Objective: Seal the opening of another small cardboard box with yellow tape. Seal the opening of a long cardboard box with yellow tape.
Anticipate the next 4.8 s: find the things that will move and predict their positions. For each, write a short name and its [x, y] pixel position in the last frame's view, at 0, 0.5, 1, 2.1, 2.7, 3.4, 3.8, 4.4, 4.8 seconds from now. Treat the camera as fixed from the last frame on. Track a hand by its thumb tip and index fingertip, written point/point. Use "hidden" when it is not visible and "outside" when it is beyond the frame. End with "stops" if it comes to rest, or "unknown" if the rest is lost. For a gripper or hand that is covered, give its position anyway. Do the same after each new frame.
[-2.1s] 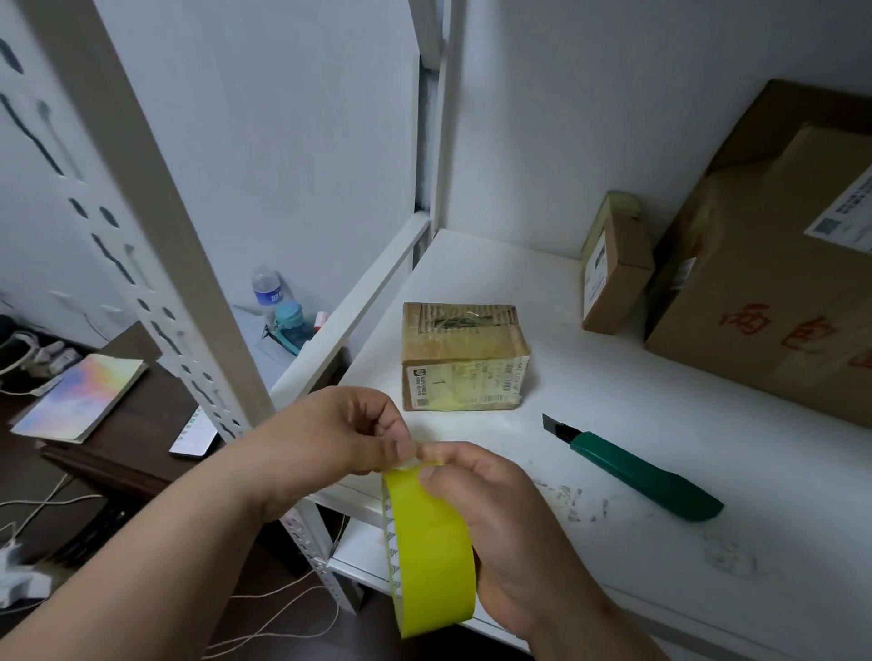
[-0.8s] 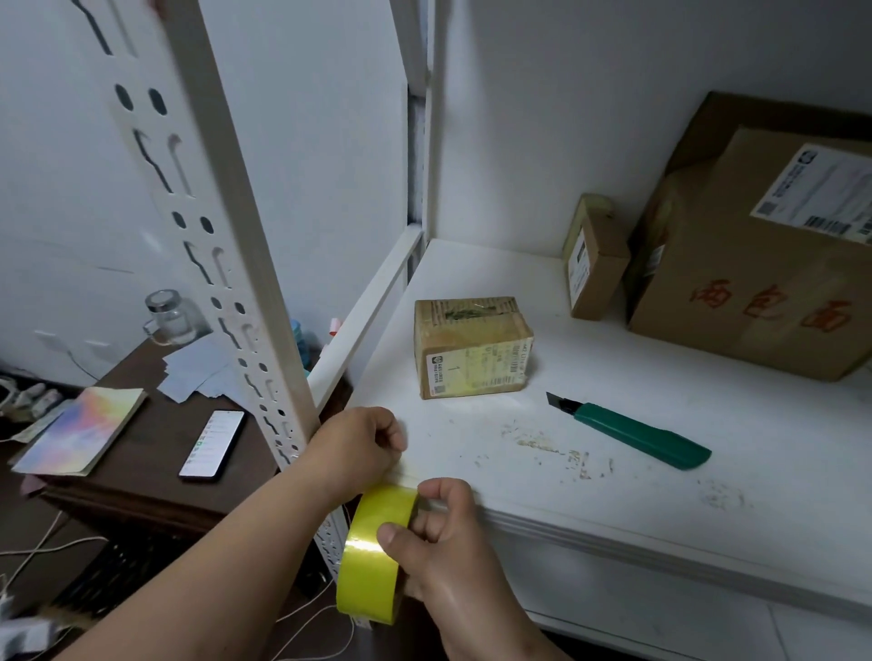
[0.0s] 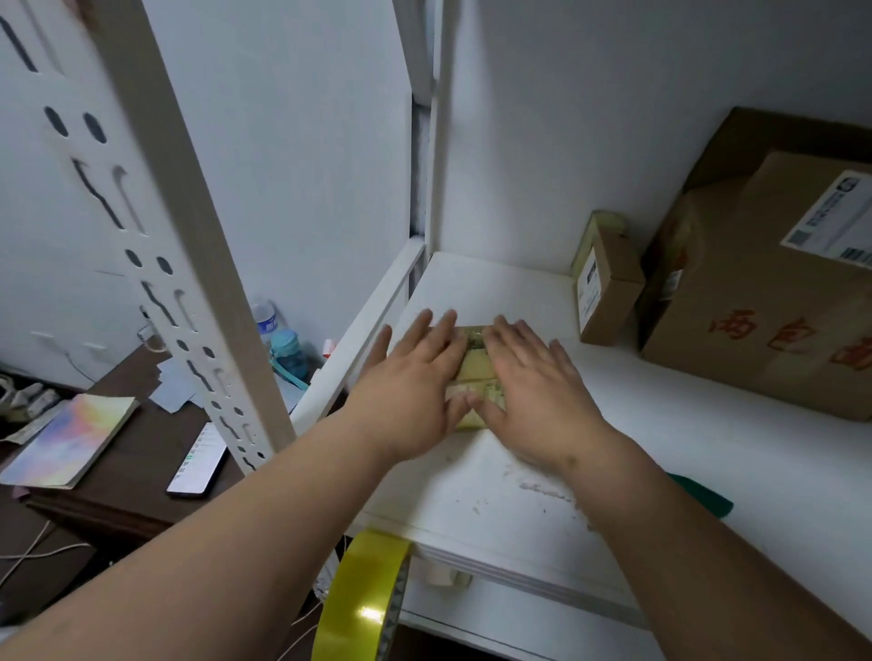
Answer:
small labeled cardboard box: [474, 377] [474, 377] [480, 371] [845, 526] outside outside outside hidden hidden
left hand: [474, 386]/[462, 321] [491, 371]/[467, 318] [490, 377]/[432, 312] outside/[855, 487] outside outside outside outside [835, 442]/[809, 425]
right hand: [474, 390]/[487, 316] [476, 365]/[481, 310] [484, 372]/[511, 315] outside outside outside outside outside outside

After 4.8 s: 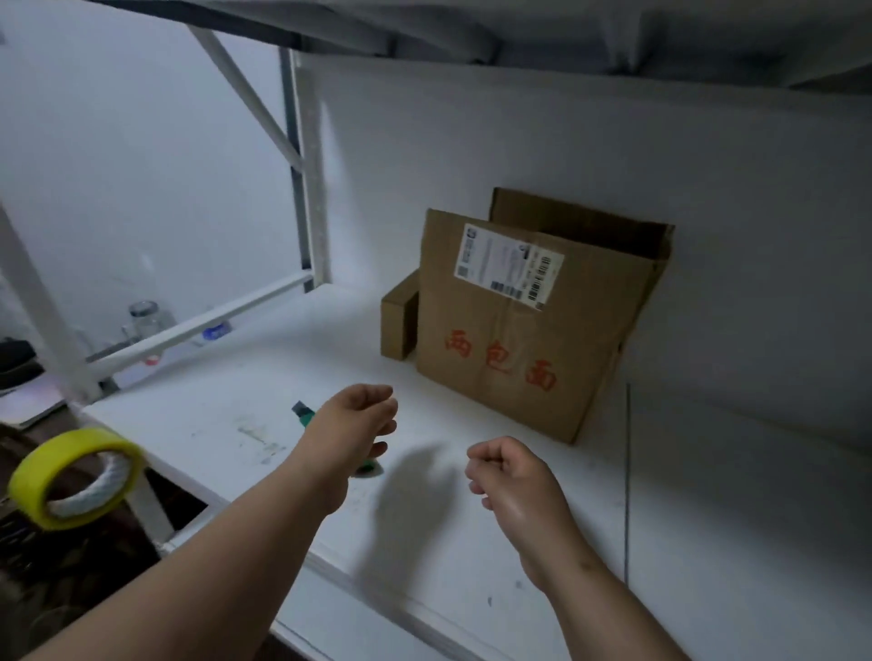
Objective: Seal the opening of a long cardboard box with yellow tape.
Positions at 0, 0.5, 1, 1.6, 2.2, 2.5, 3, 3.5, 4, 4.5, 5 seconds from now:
long flat cardboard box: [401, 315] [401, 315] [406, 287] [300, 324] [290, 394] [238, 442] [239, 468] [302, 435] [281, 423] stops
left hand: [392, 403]/[393, 394] [287, 337]/[287, 333] [272, 312]/[281, 309] [279, 282]/[310, 313] [240, 356]/[253, 350] [184, 348]/[196, 376] [178, 426]/[164, 434] [239, 418]/[246, 399] [231, 441]/[220, 429] [230, 446]/[228, 440] [234, 447]/[233, 447]
right hand: [471, 465]/[466, 458] [370, 345]/[377, 322] [367, 316]/[379, 293] [268, 380]/[255, 374] [309, 427]/[320, 408] [277, 454]/[275, 437] [278, 460]/[302, 447] [354, 405]/[385, 414] [306, 401]/[345, 372] [233, 441]/[314, 399] [243, 450]/[311, 400]

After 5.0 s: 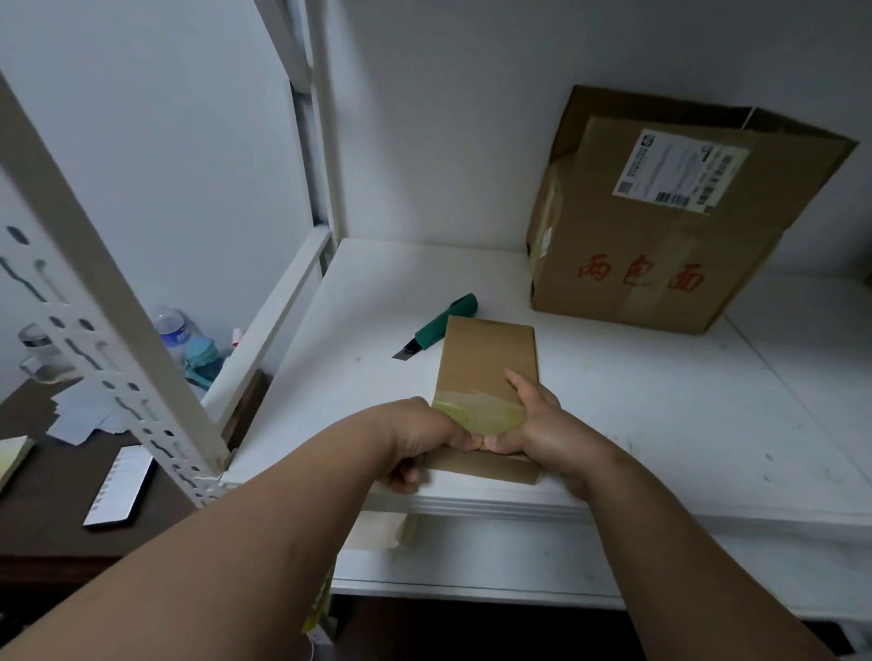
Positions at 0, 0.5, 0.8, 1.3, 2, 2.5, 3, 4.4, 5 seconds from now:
yellow tape roll: [320, 600] [320, 600] [320, 600] [273, 577] [265, 597] [389, 582] [505, 612] [641, 448] [638, 446]
left hand: [479, 443]/[450, 444] [442, 396]/[407, 403] [328, 412]/[310, 406] [279, 471]/[272, 484] [305, 505]/[295, 510] [387, 424]/[383, 455] [458, 358]/[466, 373] [404, 410]/[411, 420] [412, 414]/[430, 412]
right hand: [482, 442]/[502, 367] [490, 414]/[515, 354] [404, 476]/[400, 471] [266, 543]/[263, 549] [254, 520]/[263, 535] [371, 603]/[360, 546] [498, 652]/[467, 578] [584, 392]/[629, 413] [580, 393]/[625, 412]

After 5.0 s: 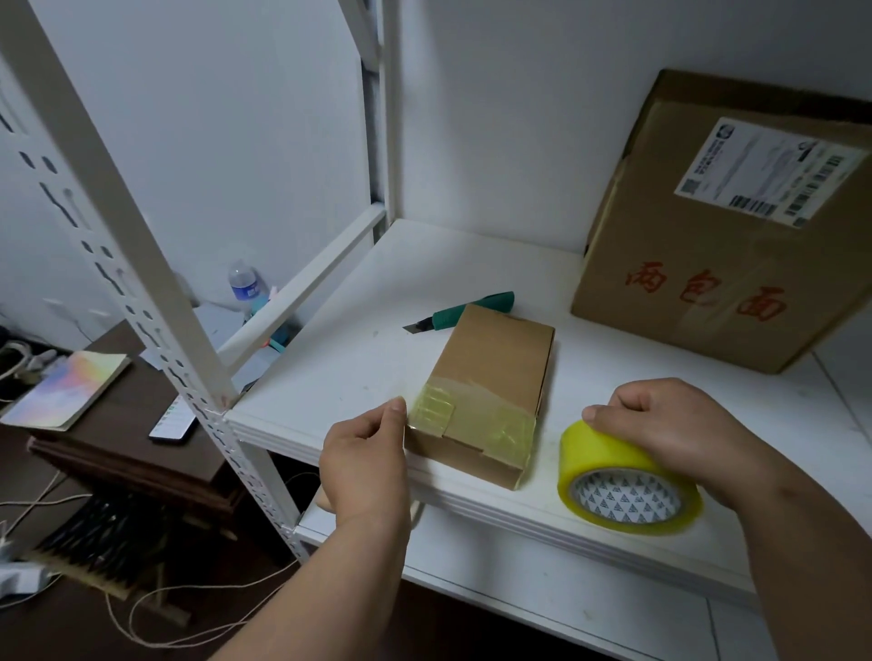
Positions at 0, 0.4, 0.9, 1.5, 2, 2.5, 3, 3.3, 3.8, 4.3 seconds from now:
left hand: [397, 392]/[406, 391] [402, 402]/[369, 410] [460, 446]/[456, 385] [495, 477]/[485, 411] [464, 488]/[475, 412] [452, 451]/[469, 421] [453, 418]/[443, 365] [450, 411]/[444, 361] [465, 454]/[471, 398] [457, 438]/[472, 408]
right hand: [577, 407]/[623, 438] [578, 404]/[621, 435] [572, 406]/[615, 433] [590, 405]/[574, 387] [495, 510]/[504, 460] [500, 497]/[523, 453] [496, 493]/[529, 456] [477, 521]/[523, 456] [482, 485]/[509, 448] [489, 488]/[507, 446]

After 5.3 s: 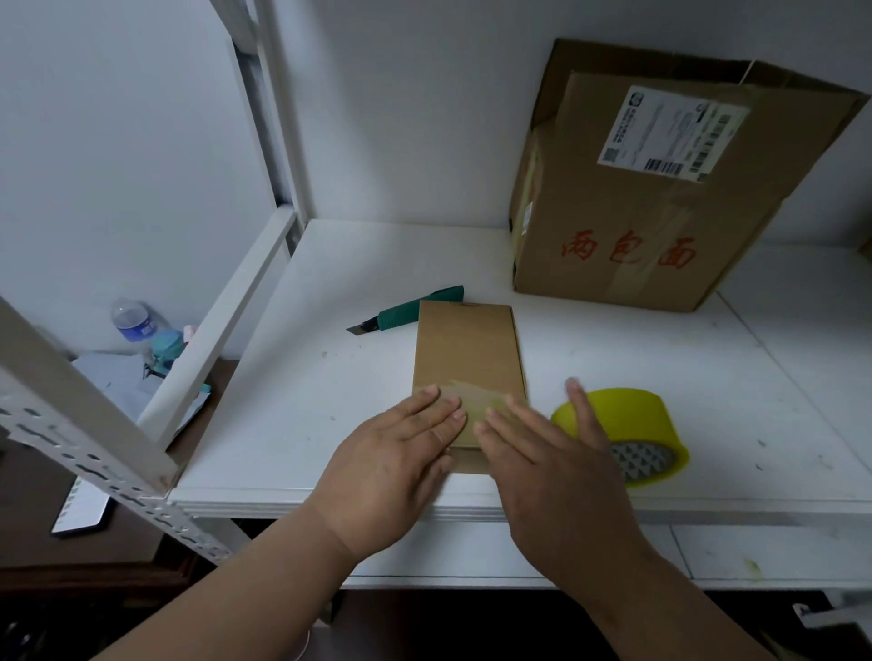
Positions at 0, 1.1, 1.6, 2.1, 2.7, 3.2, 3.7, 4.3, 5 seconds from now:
yellow tape roll: [627, 436] [435, 365] [491, 354] [441, 419] [537, 390] [580, 412] [597, 381] [551, 420] [550, 404]
long flat cardboard box: [469, 380] [413, 289] [418, 367] [406, 349] [431, 393] [441, 389] [437, 369] [420, 379] [420, 379]
left hand: [449, 457]/[457, 416] [474, 468]/[443, 362] [454, 453]/[425, 341] [446, 498]/[418, 363] [445, 489]/[412, 386] [449, 480]/[411, 381] [420, 447]/[397, 369] [427, 497]/[419, 411] [419, 505]/[417, 422]
right hand: [507, 464]/[485, 430] [436, 380]/[442, 316] [494, 354]/[494, 313] [428, 425]/[437, 366] [537, 386]/[517, 333] [582, 398]/[554, 363] [666, 366]/[618, 316] [597, 405]/[566, 361] [476, 484]/[470, 431]

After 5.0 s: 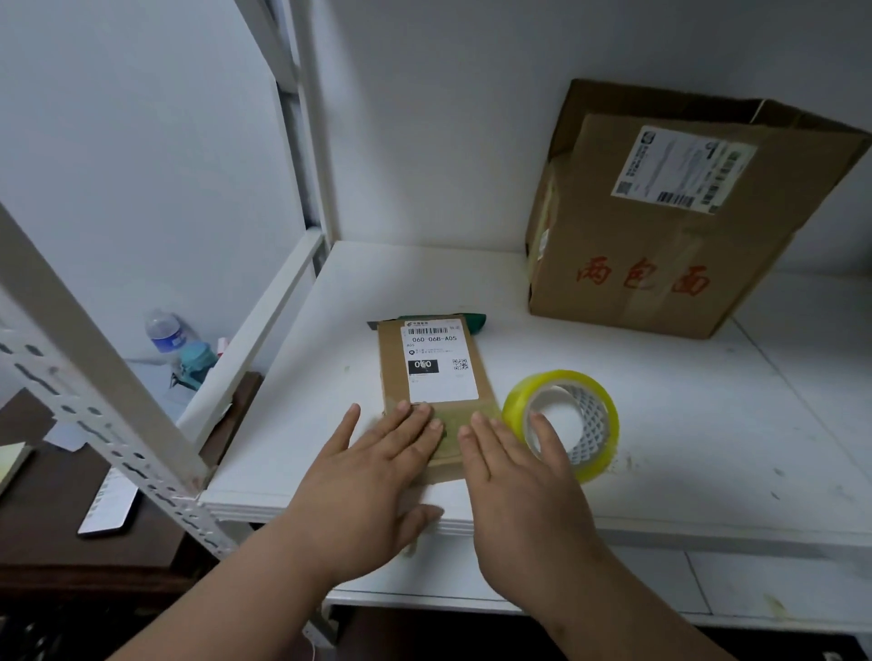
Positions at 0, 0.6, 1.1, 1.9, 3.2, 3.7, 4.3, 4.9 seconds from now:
yellow tape roll: [561, 424] [561, 424] [558, 397] [461, 373] [414, 428] [545, 439] [544, 461] [531, 403]
long flat cardboard box: [437, 393] [437, 393] [445, 390] [456, 468] [420, 369] [422, 414] [416, 417] [455, 419]
left hand: [434, 517]/[434, 436] [433, 504]/[428, 449] [457, 455]/[456, 405] [487, 486]/[465, 387] [381, 441]/[397, 422] [371, 447]/[388, 405] [450, 515]/[423, 416] [467, 519]/[454, 393]
right hand: [490, 497]/[485, 447] [511, 482]/[479, 430] [567, 392]/[592, 349] [478, 370]/[475, 295] [432, 435]/[430, 401] [546, 412]/[531, 394] [512, 442]/[505, 405] [568, 389]/[513, 323]

